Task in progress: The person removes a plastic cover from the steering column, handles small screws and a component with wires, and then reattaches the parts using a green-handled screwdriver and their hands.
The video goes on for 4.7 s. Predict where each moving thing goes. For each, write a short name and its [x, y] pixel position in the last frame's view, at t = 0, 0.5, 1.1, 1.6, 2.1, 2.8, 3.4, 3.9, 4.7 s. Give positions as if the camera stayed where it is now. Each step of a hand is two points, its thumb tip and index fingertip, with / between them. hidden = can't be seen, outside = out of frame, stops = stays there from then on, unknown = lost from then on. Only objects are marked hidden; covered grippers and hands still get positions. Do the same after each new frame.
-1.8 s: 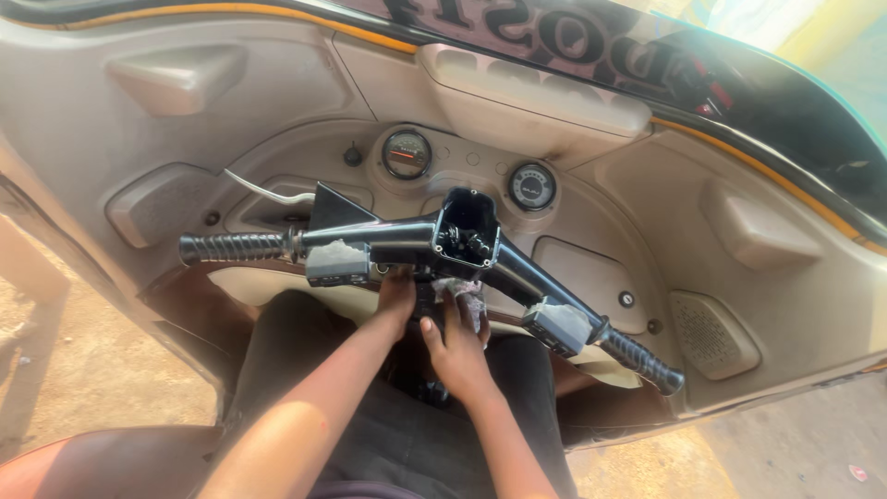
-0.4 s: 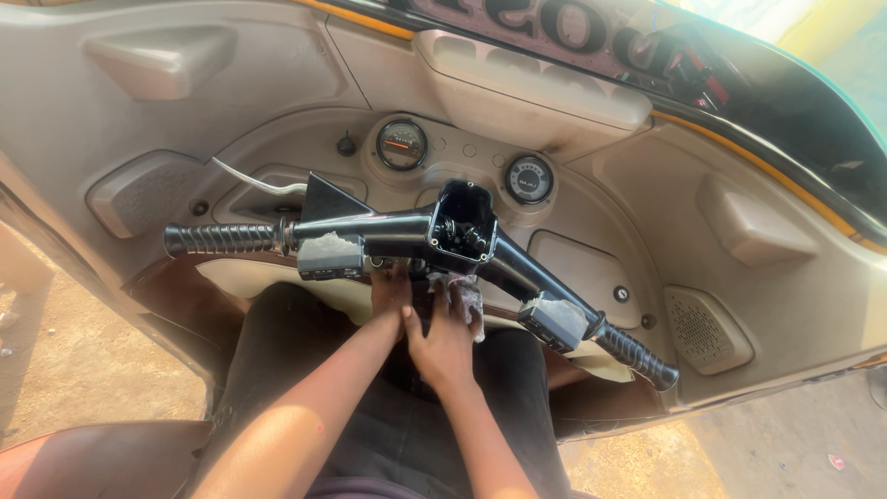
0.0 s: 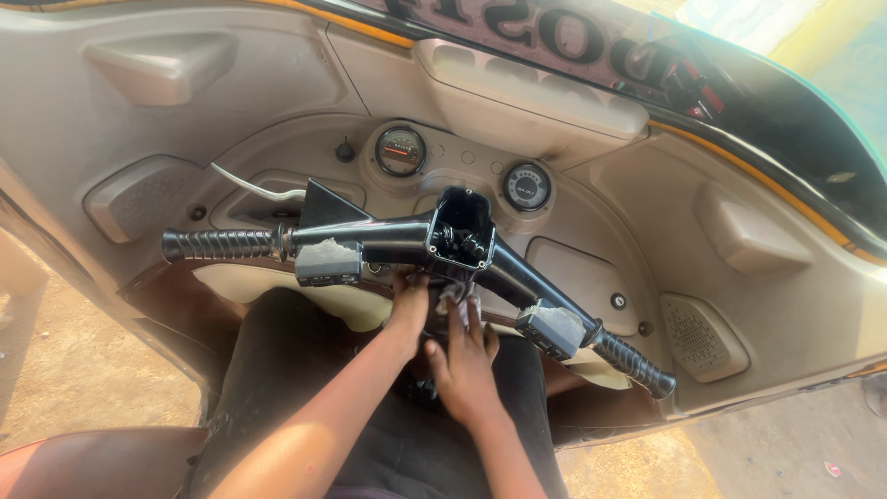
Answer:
black plastic handlebar cover: [437, 316] [440, 317] [438, 323] [433, 316] [448, 329] [462, 365] [469, 287] [492, 276] [458, 242]
left hand: [421, 275]/[409, 267] [432, 276]/[415, 265] [434, 279]/[427, 267] [390, 271]/[403, 269] [403, 284]/[424, 291] [435, 290]/[449, 303] [486, 396]/[488, 368] [443, 345]/[414, 270] [446, 214]/[469, 184]
right hand: [428, 341]/[452, 297] [435, 336]/[459, 295] [420, 344]/[460, 296] [497, 357]/[499, 347] [499, 354]/[498, 342] [477, 387]/[469, 373] [588, 369]/[482, 306] [500, 340]/[496, 278] [437, 328]/[483, 236]

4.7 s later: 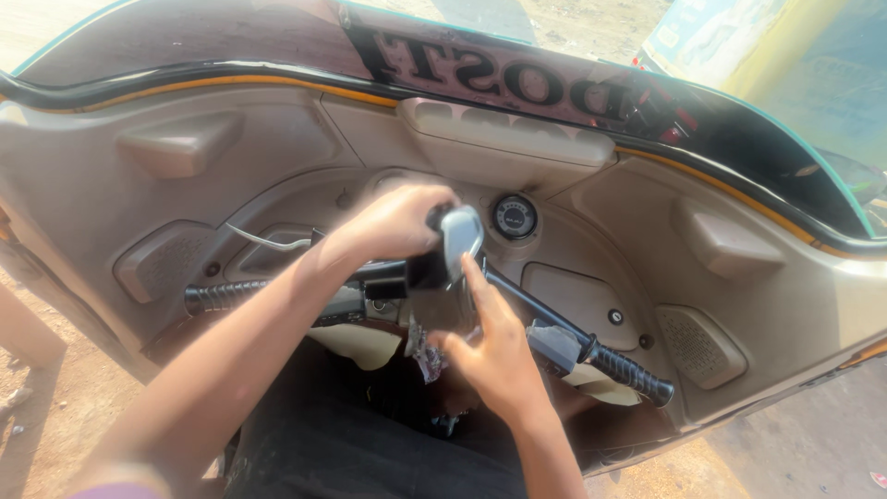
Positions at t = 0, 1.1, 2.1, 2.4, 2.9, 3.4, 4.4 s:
left hand: [436, 239]/[455, 211] [446, 224]/[441, 207] [453, 224]/[448, 217] [452, 225]/[450, 218] [451, 226]/[451, 217] [449, 227]/[447, 221] [456, 199]/[438, 199]
right hand: [434, 341]/[469, 256] [473, 253]/[486, 224] [493, 243]/[491, 271] [549, 247]/[505, 268] [522, 238]/[500, 258] [536, 229]/[496, 254] [621, 366]/[526, 327]

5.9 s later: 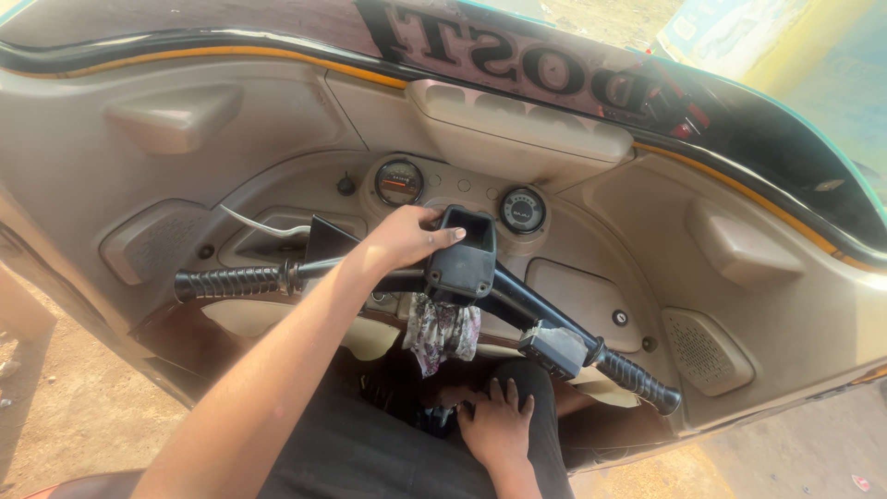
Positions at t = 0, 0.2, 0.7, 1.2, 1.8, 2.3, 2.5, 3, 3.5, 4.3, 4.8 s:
black plastic handlebar cover: [463, 254] [465, 249] [457, 235] [457, 235] [457, 235] [457, 235] [457, 235] [457, 235] [457, 235] [457, 235] [478, 227]
small metal screw: hidden hidden hidden hidden hidden hidden hidden hidden hidden [545, 232] [498, 268]
left hand: [460, 236]/[446, 223] [455, 249]/[433, 241] [278, 206]/[281, 216] [299, 253]/[309, 247] [301, 262]/[303, 248] [303, 261]/[303, 246] [307, 267]/[302, 248] [302, 262]/[304, 252] [295, 260]/[300, 246] [362, 394]/[377, 380] [468, 288]/[487, 223]
right hand: [461, 409]/[474, 398] [454, 425]/[464, 430] [594, 305]/[593, 321] [551, 264]/[554, 257] [381, 248]/[365, 250] [320, 263]/[329, 266] [331, 273]/[337, 274] [333, 274]/[341, 275] [345, 239]/[341, 243] [553, 241]/[542, 225] [508, 272]/[504, 259]

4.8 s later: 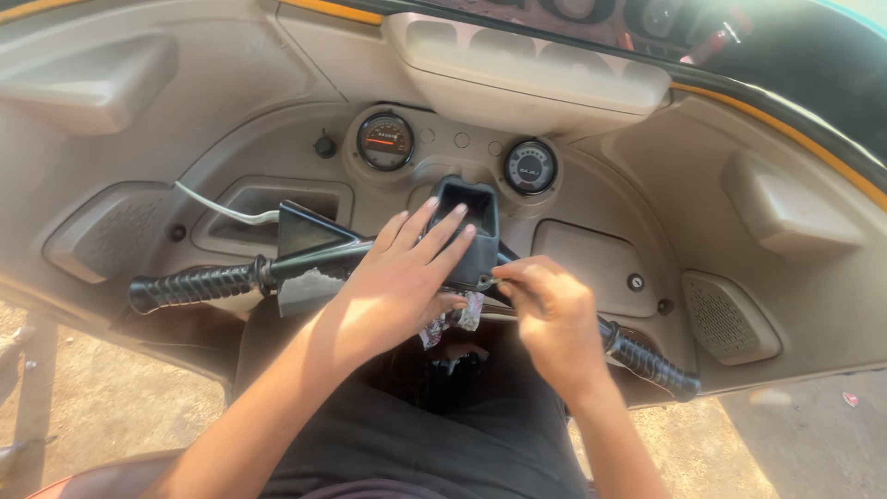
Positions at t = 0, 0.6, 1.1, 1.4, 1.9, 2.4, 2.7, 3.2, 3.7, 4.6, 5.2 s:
small metal screw: [492, 281] [476, 277] [470, 270] [480, 261] [474, 275] [487, 268] [485, 268] [492, 269] [482, 276] stops
left hand: [455, 308]/[476, 228] [445, 300]/[467, 221] [442, 297]/[465, 220] [444, 294]/[468, 218] [454, 298]/[471, 219] [465, 284]/[479, 235] [480, 280]/[497, 260] [465, 287]/[476, 257] [466, 285]/[472, 241] stops
right hand: [505, 286]/[499, 271] [483, 284]/[480, 272] [471, 269]/[487, 274] [486, 273]/[482, 259] [476, 272]/[486, 269] [495, 269]/[492, 255] [492, 268]/[494, 264] [498, 271]/[498, 259] [487, 274]/[495, 268] [481, 275]/[485, 265] [491, 277]/[485, 263]

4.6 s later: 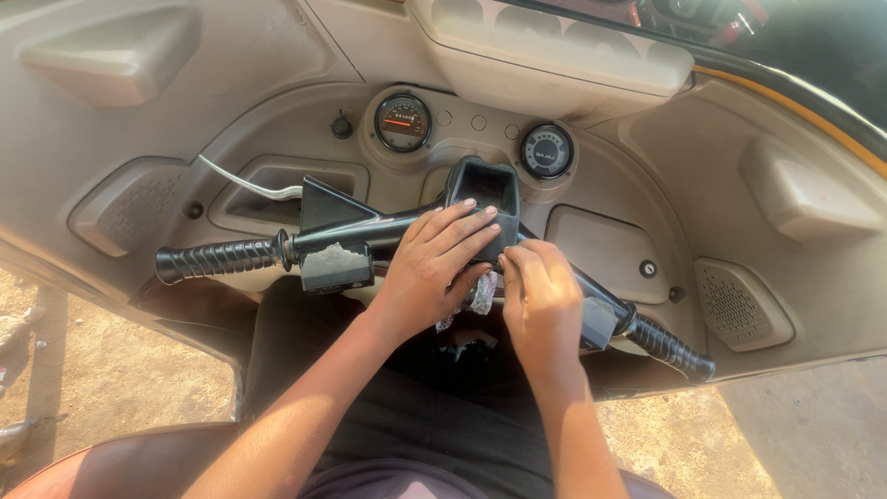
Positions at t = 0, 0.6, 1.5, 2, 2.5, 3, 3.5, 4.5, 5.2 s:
small metal screw: [502, 258] [503, 258] [505, 263] [504, 259] [463, 239] [245, 147] hidden hidden hidden
left hand: [488, 268]/[496, 228] [486, 272]/[498, 229] [483, 275]/[496, 230] [472, 271]/[487, 243] [456, 255]/[450, 240] [250, 159]/[243, 159] [294, 228]/[297, 222] [285, 191]/[288, 186] [289, 192]/[295, 193]
right hand: [507, 260]/[512, 250] [517, 262]/[511, 249] [512, 264]/[508, 252] [511, 263]/[511, 247] [467, 248]/[469, 238] [370, 164]/[378, 138] [352, 233]/[351, 222] [315, 240]/[318, 245] [329, 233]/[323, 233]

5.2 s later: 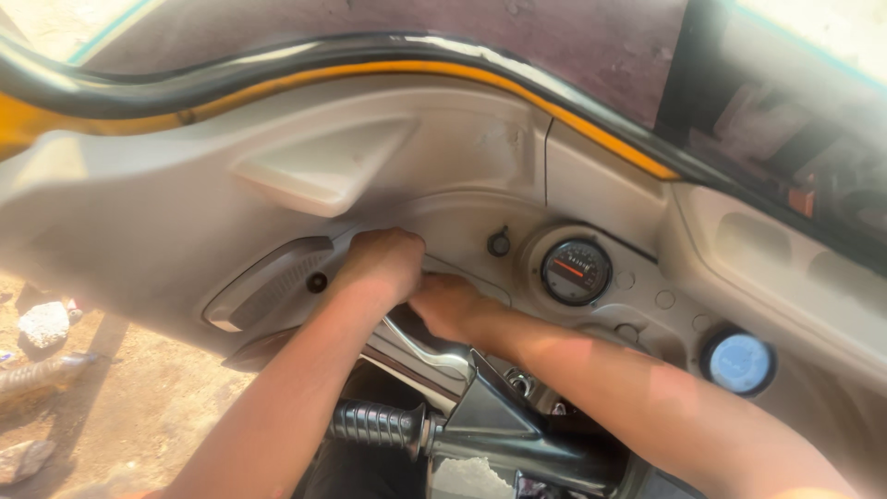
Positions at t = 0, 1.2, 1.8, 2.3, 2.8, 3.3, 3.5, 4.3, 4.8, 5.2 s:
left hand: [403, 270]/[407, 267] outside/[702, 483] outside/[700, 478] outside/[701, 480] outside/[702, 482] outside/[705, 484] outside/[711, 490] outside/[717, 494] outside/[715, 493] outside/[718, 491]
right hand: [427, 312]/[419, 306] outside outside outside outside outside outside outside stops

